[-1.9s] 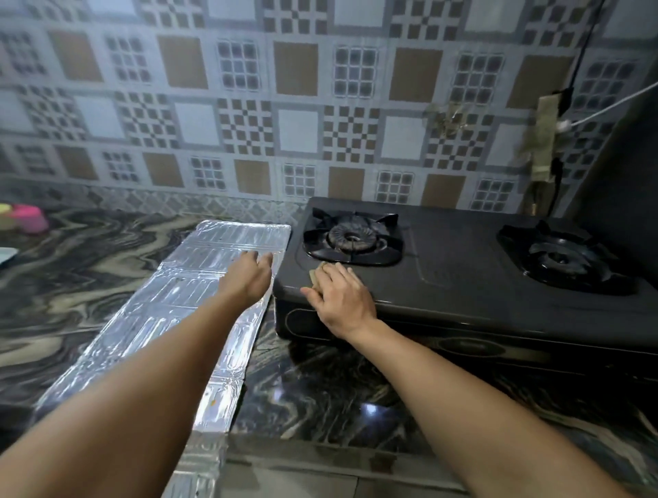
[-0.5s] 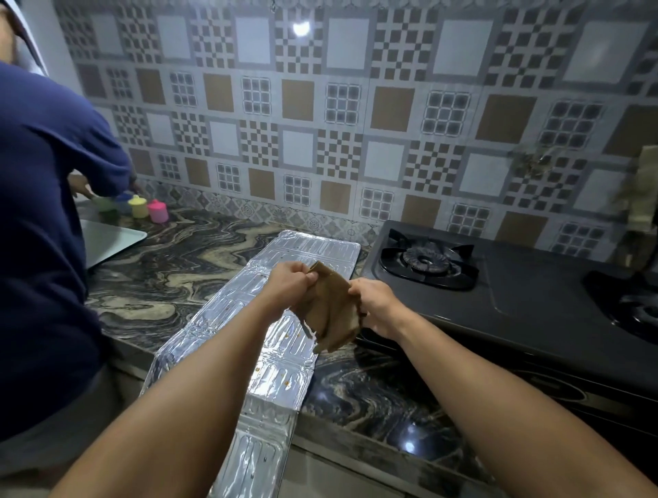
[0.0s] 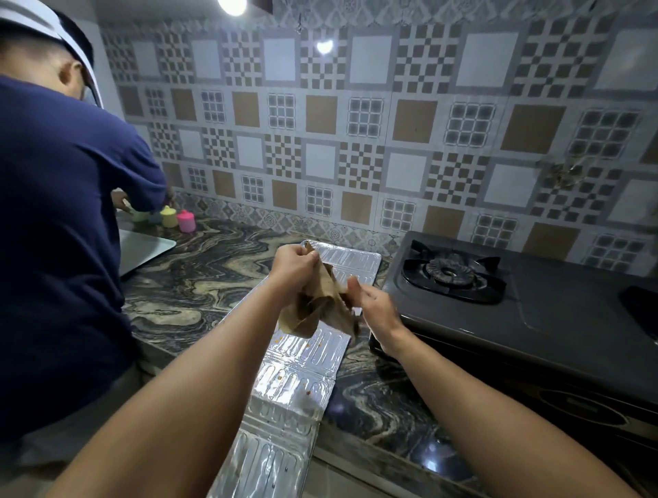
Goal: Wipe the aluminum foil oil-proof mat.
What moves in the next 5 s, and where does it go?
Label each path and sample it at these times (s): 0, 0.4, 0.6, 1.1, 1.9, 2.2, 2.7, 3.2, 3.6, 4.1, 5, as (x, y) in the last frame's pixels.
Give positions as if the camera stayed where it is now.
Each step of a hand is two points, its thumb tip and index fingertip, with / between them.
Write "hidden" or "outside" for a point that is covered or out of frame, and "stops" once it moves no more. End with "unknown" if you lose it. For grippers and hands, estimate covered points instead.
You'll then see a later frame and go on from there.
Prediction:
aluminum foil oil-proof mat: (293, 354) (293, 354) (293, 354) (293, 354) (293, 354) (293, 354) (320, 341) (369, 362) (433, 394) (436, 393) (432, 376)
brown cleaning cloth: (319, 300) (311, 299) (317, 311) (329, 319) (339, 331) (323, 327) (299, 363) (282, 382) (272, 423) (257, 451) (274, 388)
left hand: (317, 252)/(311, 261) (293, 251)/(292, 260) (297, 270)/(298, 274) (312, 325)/(319, 296) (280, 352)/(275, 346) (214, 425)/(204, 434) (220, 471)/(223, 488) outside/(204, 481) (171, 496)/(215, 460) (168, 496)/(222, 444) (182, 467)/(216, 434)
right hand: (341, 278)/(339, 301) (330, 289)/(328, 290) (324, 271)/(324, 274) (330, 267)/(318, 272) (336, 301)/(333, 302) (339, 303)/(314, 295) (291, 385)/(287, 366) (293, 415)/(271, 406) (287, 452)/(253, 411) (271, 482)/(231, 470) (284, 403)/(264, 392)

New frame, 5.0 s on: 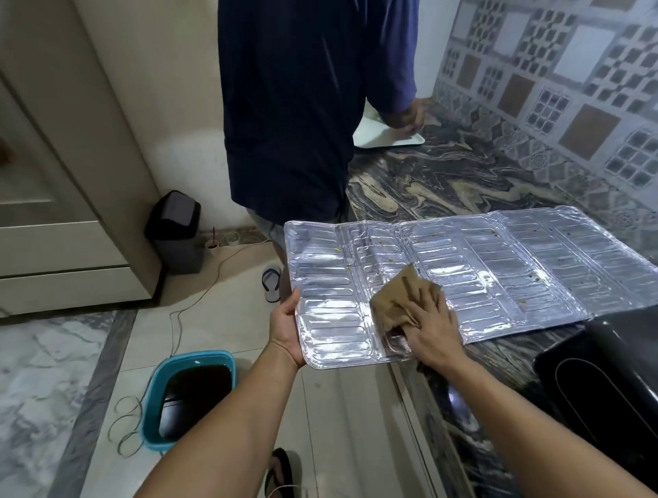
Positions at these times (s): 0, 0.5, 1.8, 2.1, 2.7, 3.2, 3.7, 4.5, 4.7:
aluminum foil oil-proof mat: (473, 275) (456, 256) (395, 169) (376, 159) (356, 143) (369, 152) (382, 164) (369, 161) (368, 155)
brown cleaning cloth: (403, 303) (342, 324) (395, 273) (369, 261) (325, 267) (312, 247) (381, 243) (372, 286) (353, 241)
left hand: (307, 286)/(338, 288) (291, 280)/(328, 282) (311, 253)/(329, 259) (298, 253)/(317, 263) (298, 249)/(329, 256) (283, 241)/(324, 252) (299, 249)/(326, 263) stops
right hand: (400, 320)/(393, 299) (358, 349)/(353, 347) (374, 269)/(399, 249) (363, 255)/(363, 243) (338, 268)/(317, 251) (314, 258)/(300, 255) (386, 255)/(382, 249) (379, 269)/(357, 281) (361, 237)/(352, 235)

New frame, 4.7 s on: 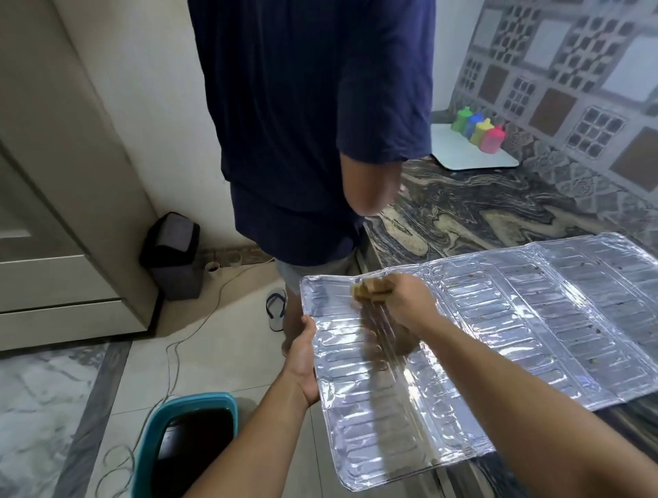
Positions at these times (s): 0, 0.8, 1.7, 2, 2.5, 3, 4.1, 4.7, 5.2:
aluminum foil oil-proof mat: (506, 327) (520, 334) (526, 344) (527, 347) (526, 340) (521, 333) (504, 346) (464, 346) (470, 349)
brown cleaning cloth: (380, 298) (442, 290) (527, 367) (563, 361) (499, 319) (450, 292) (494, 318) (513, 348) (553, 371)
left hand: (310, 314)/(349, 327) (318, 330)/(337, 344) (492, 406)/(448, 332) (497, 422)/(450, 333) (481, 390)/(448, 332) (441, 369)/(413, 289) (440, 366)/(411, 289) (461, 391)/(434, 304) (461, 391)/(425, 299)
right hand: (391, 294)/(379, 289) (446, 304)/(441, 301) (509, 393)/(498, 355) (533, 364)/(539, 340) (482, 328)/(482, 306) (435, 308)/(432, 286) (479, 333)/(478, 309) (481, 354)/(500, 331) (511, 367)/(541, 352)

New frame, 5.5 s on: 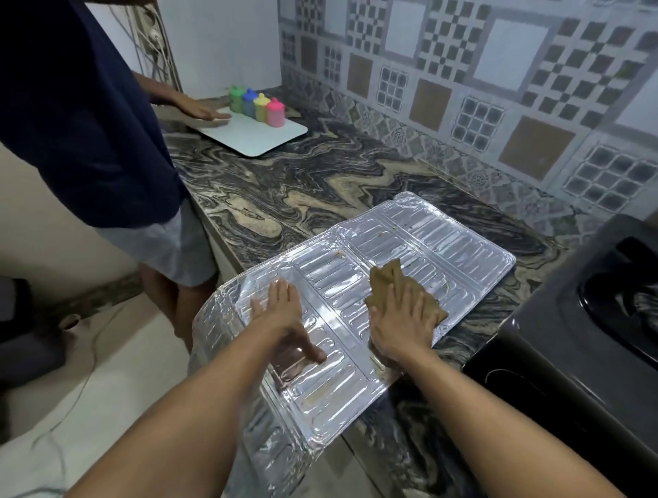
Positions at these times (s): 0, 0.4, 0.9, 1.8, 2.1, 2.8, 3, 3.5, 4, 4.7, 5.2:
aluminum foil oil-proof mat: (324, 318) (322, 321) (320, 318) (324, 321) (326, 321) (319, 323) (298, 336) (293, 344) stops
brown cleaning cloth: (401, 295) (356, 297) (330, 267) (340, 247) (372, 283) (402, 310) (379, 326) (363, 303) (350, 313) (378, 295) (366, 268)
left hand: (324, 358)/(287, 281) (326, 357)/(287, 279) (326, 358)/(288, 279) (324, 356)/(287, 277) (324, 355)/(285, 278) (319, 366)/(282, 286) (312, 358)/(271, 285) (325, 353)/(310, 278) (324, 353)/(312, 282) (323, 340)/(309, 268) (322, 340)/(309, 267)
right hand: (375, 302)/(395, 281) (349, 320)/(346, 292) (318, 285)/(317, 263) (327, 262)/(331, 243) (363, 301)/(362, 277) (386, 331)/(396, 303) (359, 345)/(374, 315) (377, 303)/(371, 303) (356, 310)/(350, 301) (344, 292)/(346, 275) (340, 266)/(341, 251)

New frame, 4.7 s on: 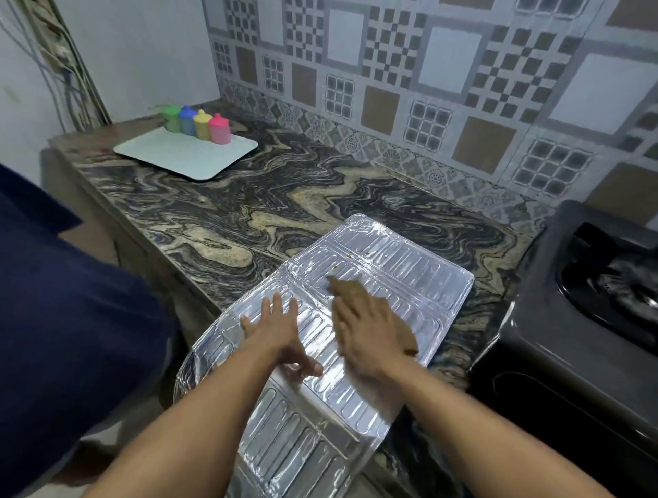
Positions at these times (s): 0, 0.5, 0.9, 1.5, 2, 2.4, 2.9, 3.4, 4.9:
aluminum foil oil-proof mat: (293, 380) (295, 382) (293, 381) (298, 373) (296, 369) (295, 372) (295, 375) (295, 368) (278, 342)
brown cleaning cloth: (370, 313) (352, 284) (344, 250) (367, 237) (310, 245) (380, 217) (397, 234) (403, 260) (399, 234)
left hand: (322, 371)/(292, 294) (321, 372)/(292, 294) (321, 370)/(290, 294) (322, 334)/(286, 306) (322, 333)/(285, 306) (322, 334)/(285, 309) (312, 337)/(297, 283) (345, 331)/(296, 274) (341, 335)/(306, 295)
right hand: (336, 317)/(333, 297) (326, 289)/(322, 272) (344, 253)/(341, 237) (364, 248)/(359, 233) (304, 271)/(300, 245) (378, 234)/(383, 223) (384, 251)/(389, 241) (388, 280)/(400, 263) (389, 250)/(401, 231)

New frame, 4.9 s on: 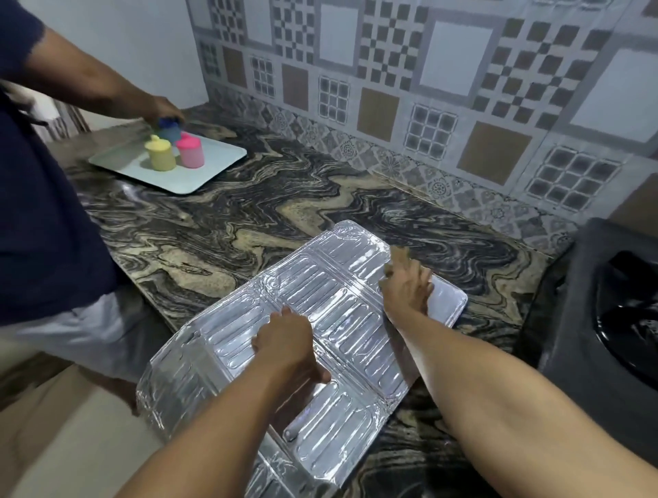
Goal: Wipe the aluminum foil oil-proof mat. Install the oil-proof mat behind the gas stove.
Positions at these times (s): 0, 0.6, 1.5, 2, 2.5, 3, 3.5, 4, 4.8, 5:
aluminum foil oil-proof mat: (262, 390) (264, 398) (267, 394) (263, 401) (269, 399) (255, 400) (253, 398) (241, 422) (576, 53) outside
brown cleaning cloth: (401, 261) (411, 255) (364, 424) outside outside stops
left hand: (335, 381)/(296, 329) (331, 379)/(292, 319) (336, 375)/(295, 325) (286, 366)/(279, 334) (245, 329)/(213, 300) (187, 330)/(174, 336) (171, 318)/(155, 290) (124, 344)/(112, 310) (268, 71)/(215, 96) (445, 26)/(400, 59)
right hand: (389, 274)/(402, 252) (396, 268)/(412, 253) (390, 432)/(359, 410) (442, 456)/(447, 423) (360, 433)/(368, 418) (361, 430)/(366, 423) (300, 292)/(290, 239) (341, 201)/(321, 214) outside outside

